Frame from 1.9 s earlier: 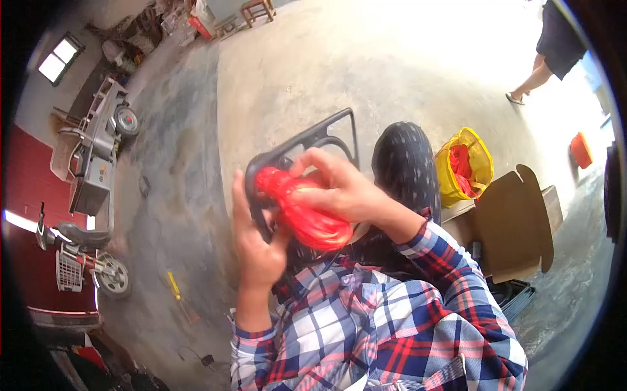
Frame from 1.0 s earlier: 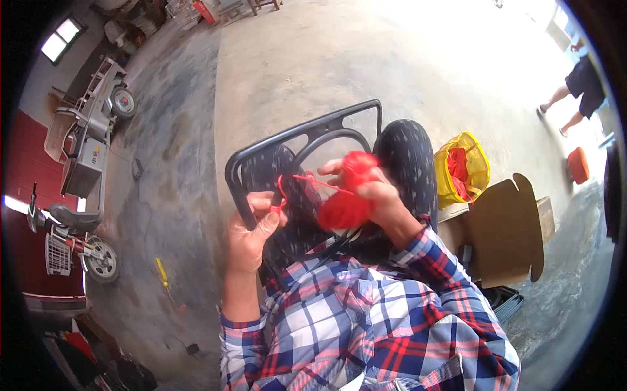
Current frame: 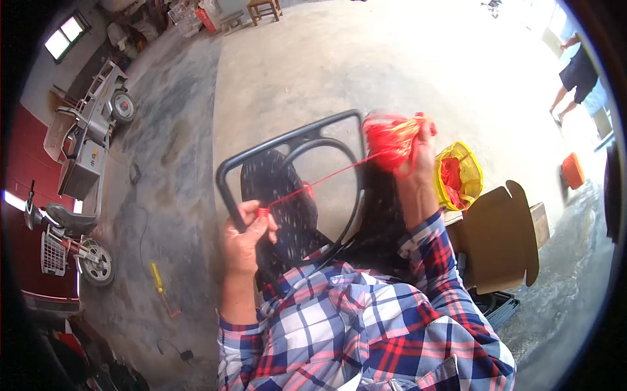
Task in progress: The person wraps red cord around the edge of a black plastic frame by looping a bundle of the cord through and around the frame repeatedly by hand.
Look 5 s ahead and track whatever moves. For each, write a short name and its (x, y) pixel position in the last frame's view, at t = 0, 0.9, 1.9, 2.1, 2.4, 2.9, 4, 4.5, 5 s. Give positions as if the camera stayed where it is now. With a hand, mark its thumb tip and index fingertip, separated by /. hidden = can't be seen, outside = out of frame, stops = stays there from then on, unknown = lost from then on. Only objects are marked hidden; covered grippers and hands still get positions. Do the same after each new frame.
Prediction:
black plastic frame: (302, 195) (327, 188) (300, 193) (301, 196) (316, 179) (332, 184) (300, 188) (324, 184) (313, 191)
bundle of red cord: (396, 140) (300, 207) (389, 257) (400, 184) (314, 211) (309, 203) (332, 208) (291, 216) (343, 196)
left hand: (263, 215)/(261, 205) (299, 243)/(291, 202) (267, 214)/(263, 196) (267, 213)/(263, 199) (291, 216)/(272, 181) (305, 242)/(298, 207) (271, 219)/(263, 196) (293, 245)/(266, 193) (277, 227)/(280, 216)
right hand: (424, 115)/(400, 112) (307, 177)/(290, 183) (412, 262)/(349, 249) (406, 155)/(385, 154) (315, 200)/(310, 174) (304, 179)/(286, 179) (338, 207)/(319, 179) (318, 179)/(306, 185) (358, 189)/(335, 179)

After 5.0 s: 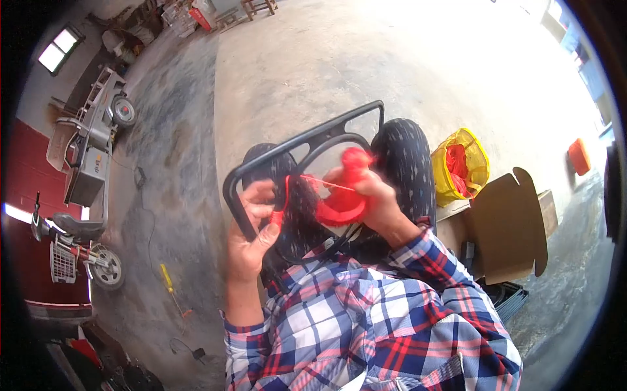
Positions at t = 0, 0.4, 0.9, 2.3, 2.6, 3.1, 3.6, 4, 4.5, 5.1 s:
black plastic frame: (313, 188) (307, 189) (304, 189) (311, 195) (307, 196) (303, 197) (302, 192) (298, 191) (289, 196) (283, 197)
bundle of red cord: (345, 191) (334, 237) (345, 172) (336, 182) (355, 186) (355, 219) (324, 202) (371, 179) (386, 185) (379, 192)
left hand: (278, 226)/(281, 214) (276, 221)/(269, 195) (274, 222)/(269, 201) (284, 227)/(285, 209) (281, 221)/(282, 206) (270, 216)/(265, 194) (273, 216)/(269, 195) (239, 216)/(269, 194) (247, 204)/(267, 198) (238, 201)/(259, 200)
right hand: (360, 183)/(336, 173) (347, 257)/(315, 233) (356, 151)/(339, 145) (387, 173)/(353, 162) (406, 169)/(371, 156) (390, 193)/(343, 185) (343, 199)/(322, 167) (389, 156)/(349, 146) (410, 151)/(371, 140) (398, 150)/(372, 159)

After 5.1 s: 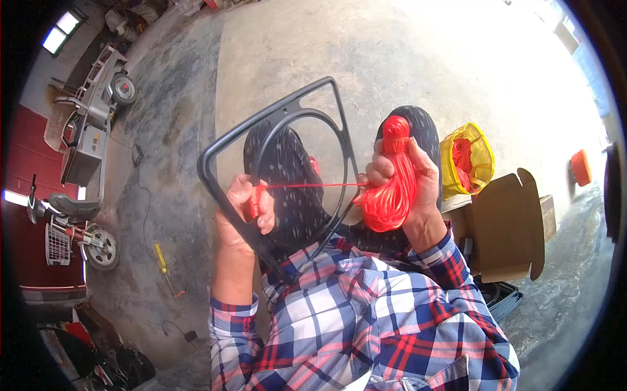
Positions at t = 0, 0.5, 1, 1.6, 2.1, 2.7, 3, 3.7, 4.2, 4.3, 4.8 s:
black plastic frame: (289, 178) (307, 170) (319, 171) (323, 176) (315, 174) (318, 176) (319, 178) (324, 181) (326, 177) stops
bundle of red cord: (392, 179) (304, 198) (306, 199) (304, 208) (297, 209) (298, 210) (299, 210) (300, 222) (304, 174) (291, 154) (363, 199)
left hand: (240, 180)/(263, 180) (238, 185)/(273, 175) (257, 189)/(285, 170) (261, 197)/(291, 176) (249, 199)/(275, 180) unknown
right hand: (415, 137)/(388, 144) (308, 192)/(302, 151) (348, 191)/(347, 168) (428, 174)/(421, 172) unknown

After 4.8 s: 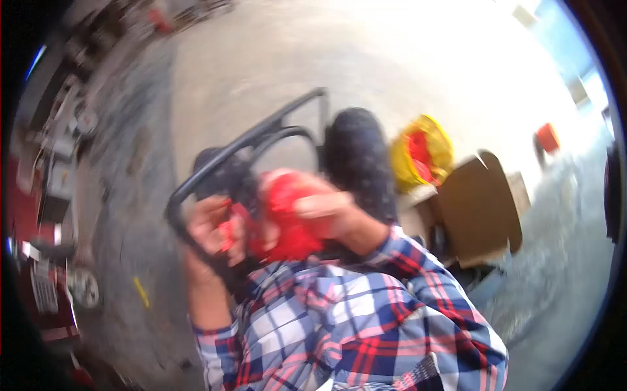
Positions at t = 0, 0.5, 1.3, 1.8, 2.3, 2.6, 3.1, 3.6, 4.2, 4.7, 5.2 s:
black plastic frame: (265, 194) (265, 186) (252, 203) (248, 206) (245, 204) (245, 204) (245, 198) (223, 204) (228, 205) (253, 207) (254, 210)
bundle of red cord: (292, 213) (314, 216) (253, 266) (228, 269) (228, 272) (228, 273) (230, 270) (217, 267) (216, 260) (244, 261) (217, 202)
yellow bag of red cord: (421, 153) (421, 153) (421, 153) (421, 153) (423, 155) (421, 151) (414, 143) (393, 141) stops
left hand: (219, 240)/(217, 193) (212, 240)/(211, 213) (187, 264)/(199, 228) (188, 256)/(206, 237) (201, 261)/(204, 241) (186, 262)/(206, 240) (189, 261)/(199, 239) (168, 250)/(194, 230) (181, 249)/(202, 227) (201, 253)/(222, 230) (182, 253)/(232, 227)
right hand: (304, 206)/(267, 197) (315, 162)/(291, 182) (229, 262)/(237, 223) (304, 180)/(308, 158) (408, 168)/(415, 164) (408, 151)/(409, 152) (387, 128)/(387, 134) (301, 131)/(295, 136) (223, 263)/(210, 231) (216, 218)/(207, 234) (223, 163)/(203, 174)

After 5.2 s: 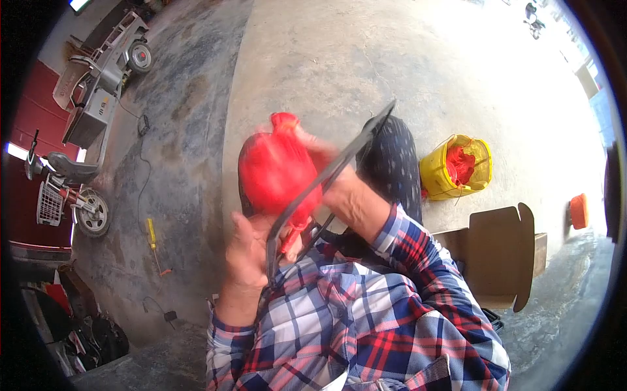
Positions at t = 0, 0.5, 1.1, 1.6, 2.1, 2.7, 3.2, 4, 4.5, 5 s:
black plastic frame: (321, 191) (297, 187) (305, 186) (284, 181) (284, 179) (280, 184) (278, 185) (279, 184) (278, 182) (292, 175)
bundle of red cord: (279, 171) (292, 159) (297, 153) (307, 208) (314, 205) (321, 202) (321, 203) (324, 203) (336, 176) (291, 218)
left hand: (231, 213)/(290, 201) (253, 221)/(275, 200) (274, 220)/(284, 199) (248, 205)/(254, 182) (248, 203)/(246, 173) (237, 179)/(262, 188) (233, 180)/(251, 208) (233, 189)/(250, 216) (235, 211)/(254, 203) (216, 195)/(259, 189)
right hand: (299, 135)/(273, 139) (337, 132)/(305, 131) (309, 120)/(279, 113) (324, 190)/(300, 189) (329, 193)/(303, 192) (332, 180)/(314, 185) (329, 179)/(312, 188) (331, 180)/(313, 186) (369, 139)/(339, 147) (295, 213)/(282, 187)

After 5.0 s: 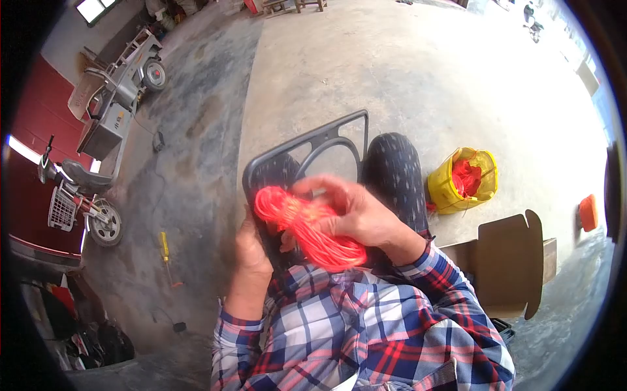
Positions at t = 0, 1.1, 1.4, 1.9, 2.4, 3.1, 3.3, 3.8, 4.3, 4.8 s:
black plastic frame: (309, 191) (330, 200) (288, 192) (288, 195) (322, 192) (313, 195) (288, 192) (275, 197) (311, 192) (335, 195)
bundle of red cord: (309, 228) (293, 179) (384, 198) (405, 206) (309, 207) (329, 190) (376, 194) (373, 184) (301, 223) (317, 212)
left hand: (238, 207)/(278, 203) (246, 219)/(305, 219) (245, 216)/(257, 202) (253, 214)/(254, 197) (275, 200)/(292, 191) (243, 215)/(283, 213) (252, 213)/(259, 196) (238, 209)/(244, 201) (263, 216)/(279, 200) (265, 212)/(295, 202)
right hand: (312, 224)/(300, 200) (325, 155)/(307, 157) (413, 158)/(370, 159) (438, 154)/(407, 171) (301, 201)/(302, 177) (354, 171)/(336, 168) (436, 169)/(396, 155) (392, 159)/(368, 158) (325, 173)/(308, 182) (322, 160)/(294, 173)

